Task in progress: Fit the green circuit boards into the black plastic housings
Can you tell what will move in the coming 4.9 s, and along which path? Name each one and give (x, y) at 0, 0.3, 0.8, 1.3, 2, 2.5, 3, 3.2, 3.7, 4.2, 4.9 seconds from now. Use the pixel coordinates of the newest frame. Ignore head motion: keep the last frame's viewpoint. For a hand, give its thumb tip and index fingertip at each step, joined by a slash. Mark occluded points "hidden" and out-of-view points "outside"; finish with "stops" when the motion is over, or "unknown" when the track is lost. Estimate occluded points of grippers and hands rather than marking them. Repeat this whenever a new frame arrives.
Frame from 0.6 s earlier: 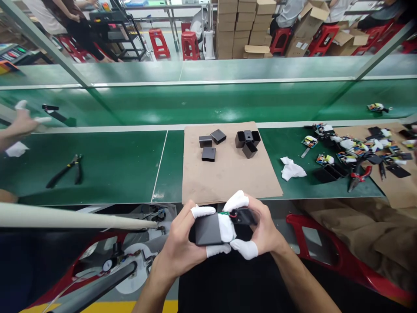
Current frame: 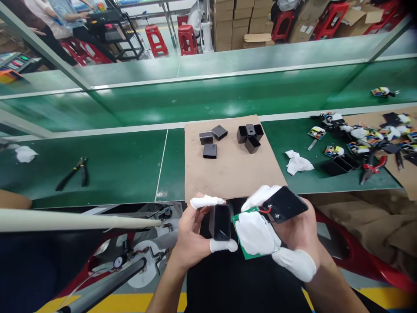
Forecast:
black plastic housing: (220, 223) (219, 228) (215, 229) (215, 229) (215, 229) (215, 228) (221, 227) (227, 227) (223, 214) (225, 193) (230, 191)
green circuit board with black plug cover: (255, 233) (243, 235) (233, 236) (232, 236) (230, 234) (230, 232) (231, 230) (228, 226) (221, 195) (225, 188) (231, 179)
left hand: (237, 251)/(217, 205) (237, 253)/(219, 209) (235, 252)/(219, 211) (236, 250)/(220, 211) (236, 248)/(221, 211) (236, 248)/(220, 211) (243, 255)/(224, 211) (243, 259)/(223, 207) (238, 221)/(216, 198) (222, 203)/(211, 188) (223, 192)/(222, 181)
right hand: (269, 258)/(261, 208) (251, 262)/(251, 209) (243, 256)/(235, 222) (240, 255)/(233, 220) (237, 252)/(231, 218) (236, 248)/(229, 216) (229, 251)/(226, 208) (234, 249)/(238, 203) (229, 225)/(224, 201) (235, 188)/(229, 182) (234, 208)/(241, 183)

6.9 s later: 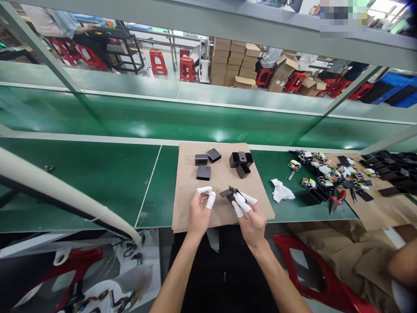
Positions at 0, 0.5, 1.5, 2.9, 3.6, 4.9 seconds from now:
black plastic housing: (235, 197) (245, 197) (220, 202) (200, 234) (226, 198) (216, 197)
green circuit board with black plug cover: (234, 193) (231, 195) (224, 198) (210, 230) (225, 193) (216, 193)
left hand: (214, 192)/(211, 189) (213, 192)/(211, 189) (223, 209)/(218, 194) (207, 245)/(202, 218) (213, 208)/(205, 196) (203, 204)/(202, 199)
right hand: (234, 206)/(233, 198) (251, 196)/(243, 192) (224, 208)/(227, 195) (219, 243)/(212, 232) (230, 206)/(226, 198) (221, 209)/(218, 200)

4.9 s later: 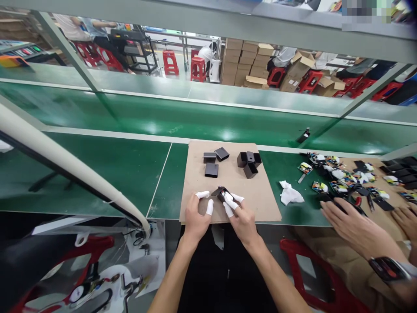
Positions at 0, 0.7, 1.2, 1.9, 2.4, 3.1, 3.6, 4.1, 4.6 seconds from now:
black plastic housing: (223, 196) (249, 194) (245, 193) (222, 215) (195, 235) (175, 191) stops
green circuit board with black plug cover: (223, 192) hidden hidden hidden hidden (176, 186) stops
black plastic housing: (250, 170) (250, 170) (250, 170) (250, 170) (250, 170) (254, 166) (249, 192) (248, 190) (251, 194)
left hand: (210, 202)/(209, 197) (211, 201)/(210, 197) (212, 202)/(212, 198) (213, 221)/(208, 214) (201, 238)/(193, 216) unknown
right hand: (228, 208)/(225, 198) (253, 194)/(253, 189) (249, 197)/(245, 189) (235, 212)/(232, 205) (212, 233)/(204, 226) (255, 172)/(255, 171) (287, 175)/(289, 177) (300, 159)/(307, 157) (302, 160)/(309, 160)

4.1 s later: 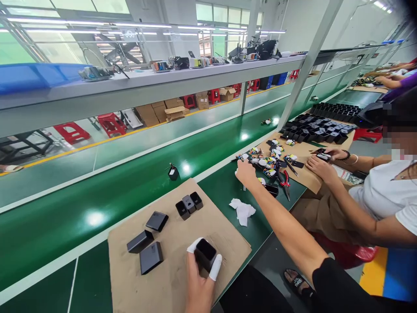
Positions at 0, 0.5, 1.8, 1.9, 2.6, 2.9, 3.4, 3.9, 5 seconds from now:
black plastic housing: (205, 254) (210, 257) (225, 207) (225, 209) outside outside outside outside outside
green circuit board with black plug cover: (241, 175) (239, 175) (239, 183) (237, 187) (206, 306) outside outside outside outside
left hand: (216, 254)/(202, 242) (219, 257)/(207, 244) (237, 206)/(228, 205) (238, 209)/(227, 208) outside/(163, 290) outside outside outside outside
right hand: (235, 171)/(239, 166) (237, 172)/(242, 167) (232, 188)/(236, 177) (233, 192)/(236, 179) outside/(192, 276) outside outside outside outside

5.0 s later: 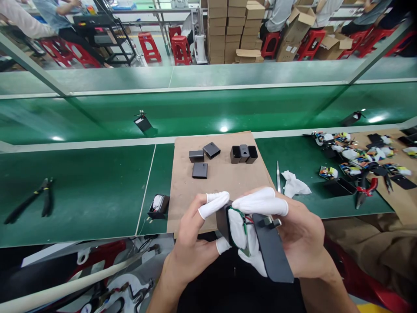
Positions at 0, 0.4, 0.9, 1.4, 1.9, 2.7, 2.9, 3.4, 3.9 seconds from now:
green circuit board with black plug cover: (241, 230) (239, 229) (238, 227) (233, 221) (233, 218) (246, 226) (245, 227) stops
left hand: (229, 232)/(227, 199) (231, 233)/(227, 200) (230, 232)/(226, 198) (232, 232)/(229, 198) (246, 244)/(230, 199) stops
right hand: (247, 245)/(243, 210) (246, 247)/(242, 211) (242, 246)/(240, 211) (234, 242)/(230, 202) (231, 245)/(236, 188) (251, 252)/(263, 193) (248, 249)/(260, 197) (248, 248)/(260, 205) (248, 249)/(255, 205)

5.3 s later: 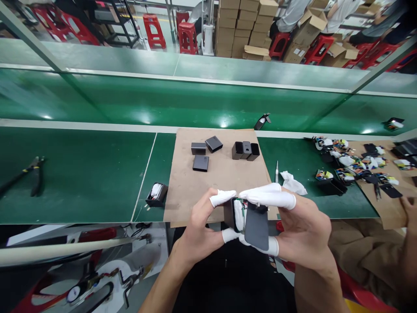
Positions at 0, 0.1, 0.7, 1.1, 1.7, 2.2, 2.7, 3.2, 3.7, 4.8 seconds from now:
black plastic housing: (230, 214) (230, 215) (231, 215) (232, 216) (230, 213) (226, 213) (227, 220) (223, 220) stops
green circuit board with black plug cover: (240, 216) (241, 217) (240, 216) (237, 216) (235, 212) (235, 216) (248, 233) (241, 231) stops
left hand: (242, 231)/(237, 195) (242, 232)/(236, 196) (242, 232)/(237, 195) (251, 245)/(239, 198) (241, 229)/(231, 197) (237, 230)/(230, 196) (230, 234)/(224, 197) (232, 235)/(225, 198) (235, 239)/(227, 200) (236, 236)/(231, 201)
right hand: (243, 240)/(253, 198) (243, 242)/(253, 200) (242, 238)/(251, 197) (240, 235)/(245, 192) (239, 239)/(252, 177) (241, 238)/(262, 182) (260, 254)/(281, 179) (246, 255)/(277, 189) (245, 264)/(279, 192) (243, 254)/(271, 193)

